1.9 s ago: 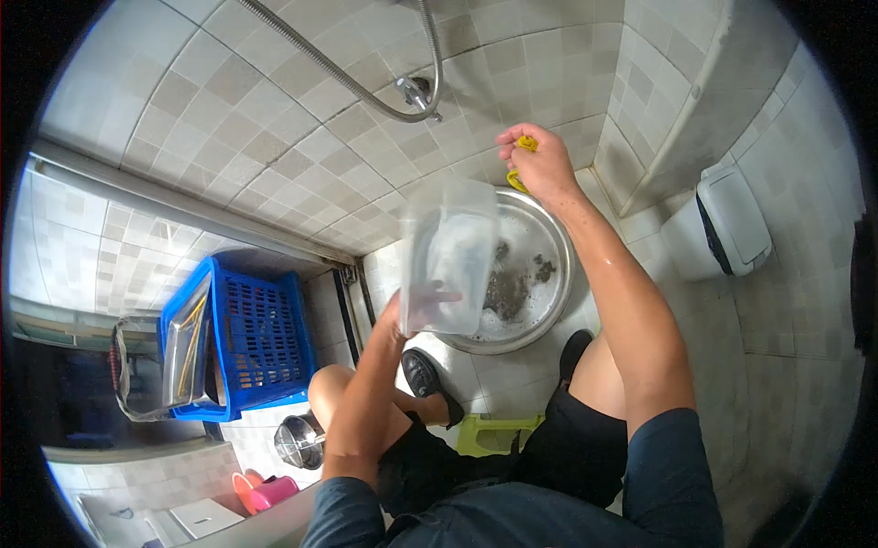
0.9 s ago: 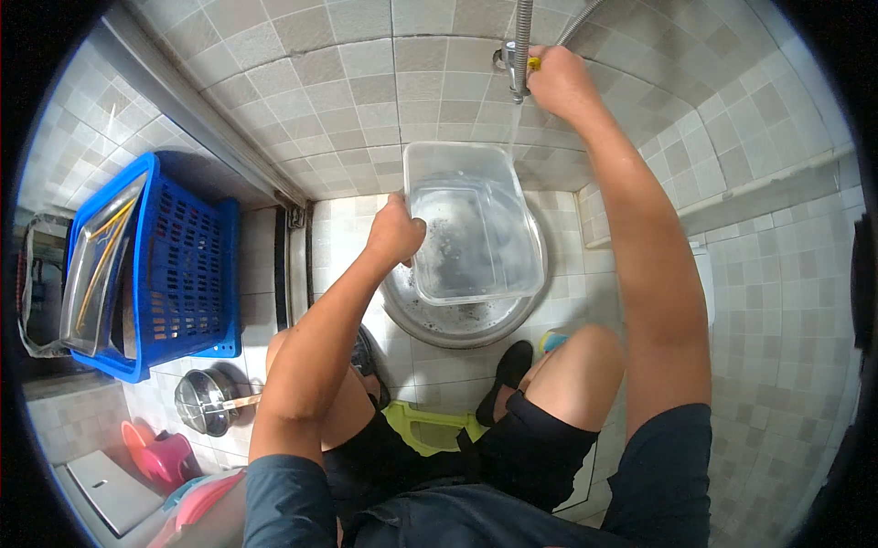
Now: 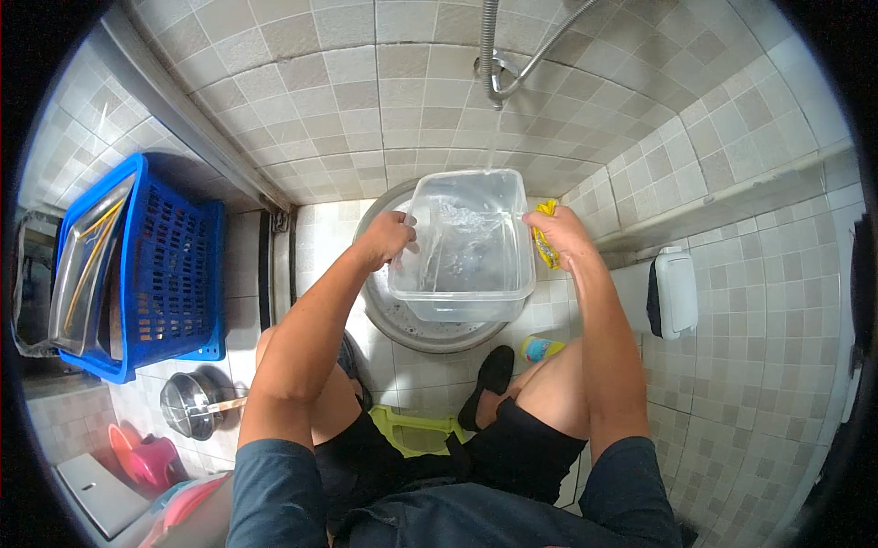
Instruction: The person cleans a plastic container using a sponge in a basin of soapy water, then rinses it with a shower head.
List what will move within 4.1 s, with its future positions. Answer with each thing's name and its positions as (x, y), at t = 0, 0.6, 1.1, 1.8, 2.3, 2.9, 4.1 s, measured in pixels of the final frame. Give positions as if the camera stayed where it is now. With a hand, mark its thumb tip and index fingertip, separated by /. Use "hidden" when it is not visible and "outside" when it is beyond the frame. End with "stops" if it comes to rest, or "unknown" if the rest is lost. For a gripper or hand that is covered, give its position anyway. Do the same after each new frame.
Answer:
clear plastic container: (464, 244) (502, 224) (490, 205) (493, 196) (468, 202) (472, 193) (517, 200)
yellow-edged scrubbing sponge: (546, 236) (562, 256) (539, 247) (541, 238) (528, 206) (527, 184) (489, 274)
left hand: (416, 235)/(416, 229) (455, 205)/(450, 202) (431, 199)/(430, 185) (413, 224)/(412, 215) (412, 216)/(406, 203) (442, 207)/(418, 184) (487, 164)/(490, 154)
right hand: (526, 219)/(527, 227) (544, 246)/(547, 240) (525, 240)/(527, 237) (526, 231)/(530, 224) (522, 212)/(533, 209) (524, 186)/(534, 183) (503, 264)/(505, 260)

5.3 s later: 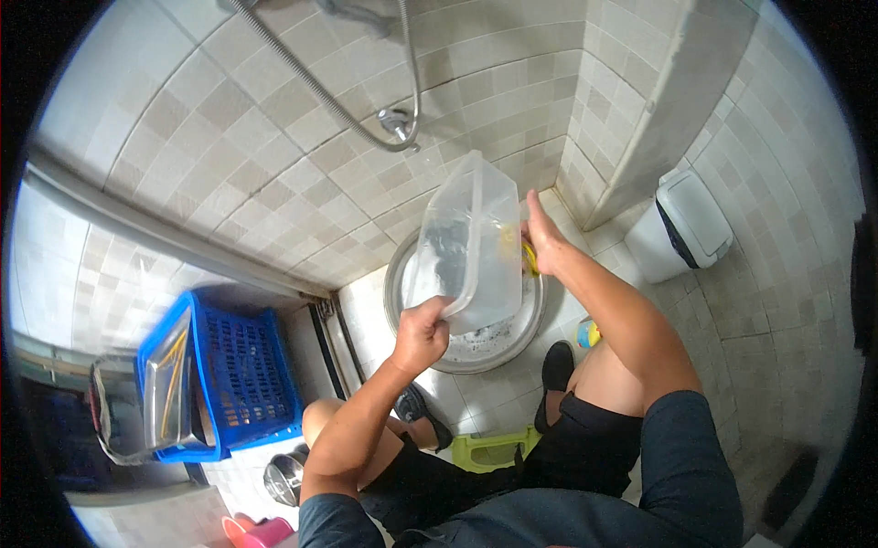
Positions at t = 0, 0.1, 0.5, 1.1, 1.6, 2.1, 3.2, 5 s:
clear plastic container: (469, 247) (455, 251) (448, 251) (477, 217) (483, 210) (490, 212) (505, 183) (485, 212)
yellow-edged scrubbing sponge: (528, 253) (525, 248) (531, 275) (529, 269) (528, 265) (517, 267) (551, 256) (536, 276)
left hand: (437, 321)/(456, 310) (437, 320)/(454, 310) (444, 334)/(456, 324) (431, 290)/(419, 270) (403, 237)/(401, 228) (403, 202)/(406, 198) (436, 207)/(435, 199) (423, 196)/(430, 187)
right hand: (531, 189)/(499, 229) (527, 188)/(501, 231) (494, 258)/(492, 258) (520, 228)/(525, 218) (514, 235)/(519, 231) (508, 237)/(511, 243) (544, 219)/(555, 193) (514, 241)/(512, 240)

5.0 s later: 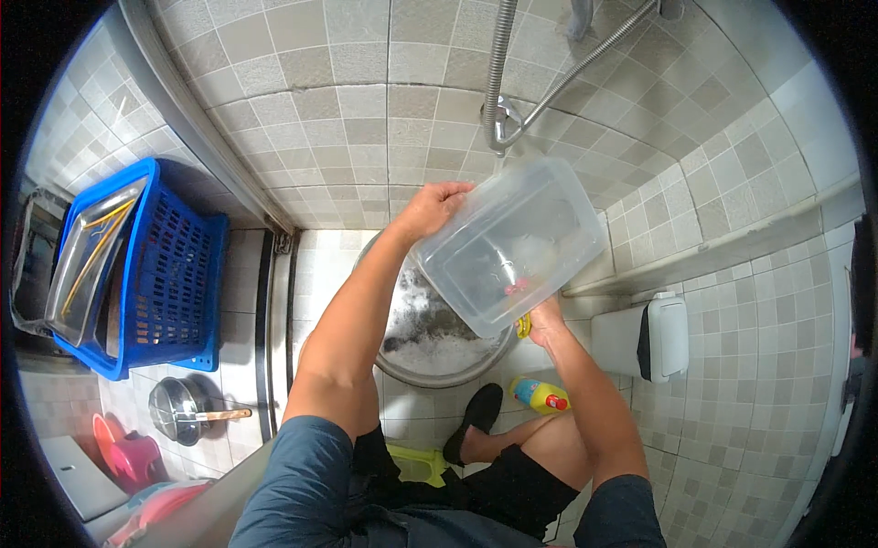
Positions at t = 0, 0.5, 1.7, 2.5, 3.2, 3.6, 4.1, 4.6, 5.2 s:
clear plastic container: (512, 244) (534, 236) (443, 288) (417, 308) (389, 280) (332, 274) (345, 261) (404, 271) (464, 265)
yellow-edged scrubbing sponge: (523, 325) (534, 317) (458, 266) (448, 243) (521, 270) (497, 205) (527, 202) (525, 370) hidden
left hand: (466, 196)/(474, 189) (490, 193)/(495, 184) (394, 255)/(392, 277) (358, 277)/(361, 311) (347, 348)/(320, 349) (324, 326)/(305, 319) (341, 315)/(333, 306) (369, 351)/(364, 350) (349, 291)/(321, 263)
right hand: (519, 283)/(516, 280) (532, 277)/(533, 274) (458, 277)/(474, 253) (448, 263)/(463, 234) (534, 245)/(526, 239) (503, 187)/(523, 148) (519, 179)/(511, 161) (494, 324)/(495, 346) (573, 324)/(579, 323)

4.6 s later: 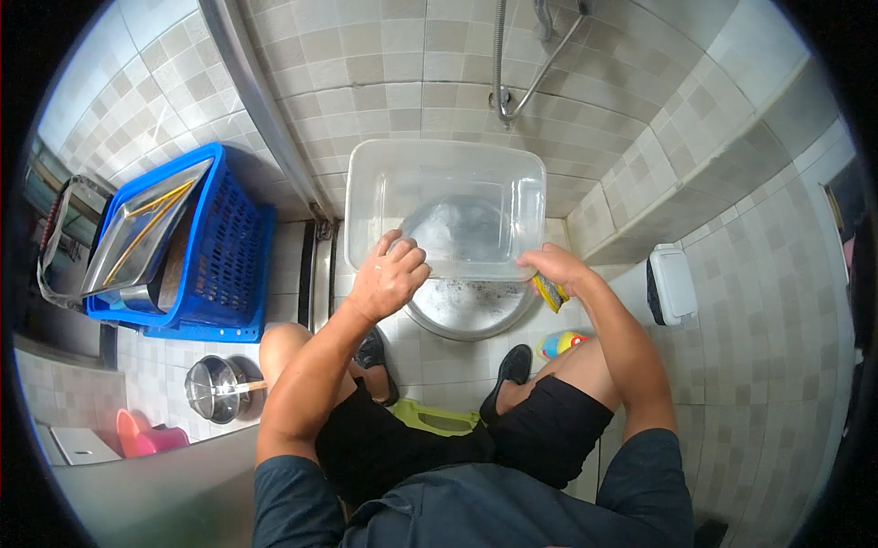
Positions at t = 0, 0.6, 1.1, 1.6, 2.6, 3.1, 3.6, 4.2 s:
clear plastic container: (446, 208) (491, 201) (484, 210) (484, 216) (487, 213) (465, 191) (445, 142) (466, 171)
left hand: (421, 272)/(418, 270) (403, 228)/(380, 209) (381, 207)/(377, 201) (373, 209)/(369, 199) (372, 213)/(366, 202) (374, 200)/(374, 205) (364, 202)/(368, 208) (374, 199)/(377, 205)
right hand: (518, 251)/(522, 273) (581, 246)/(586, 248) (577, 223)/(588, 216) (567, 225)/(572, 216) (559, 230)/(558, 226) (549, 242)/(553, 239) (539, 272)/(529, 258) (589, 230)/(546, 240)

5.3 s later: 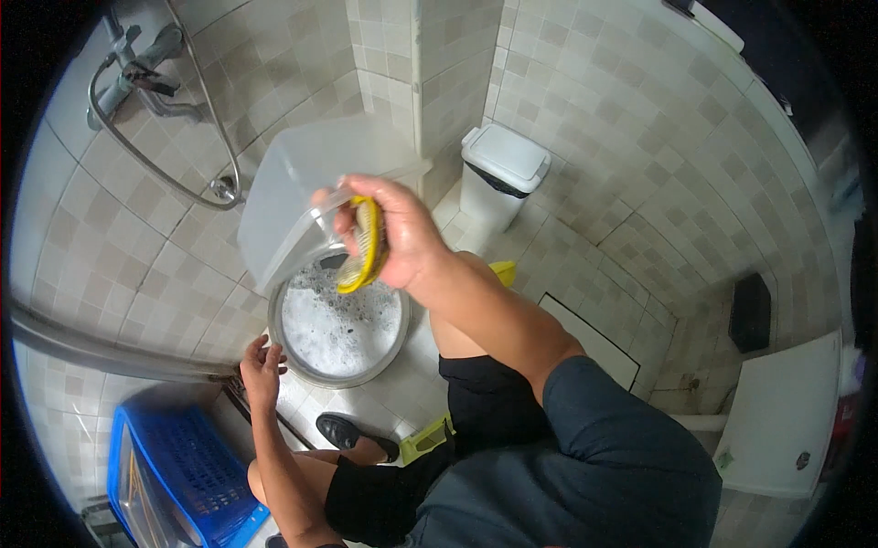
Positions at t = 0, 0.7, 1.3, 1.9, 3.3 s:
clear plastic container: (322, 189) (558, 148) (533, 148) (516, 156) (512, 151)
yellow-edged scrubbing sponge: (361, 247) (562, 204) (485, 202) (465, 199) (459, 198)
left hand: (275, 344)/(267, 335) (282, 348)/(277, 342) (282, 358)/(278, 353) (285, 362)/(280, 359) (295, 359)/(289, 354)
right hand: (359, 177)/(344, 183) (568, 174)/(568, 166) (494, 183)/(499, 177) (474, 183)/(483, 180) (468, 180)/(468, 178)

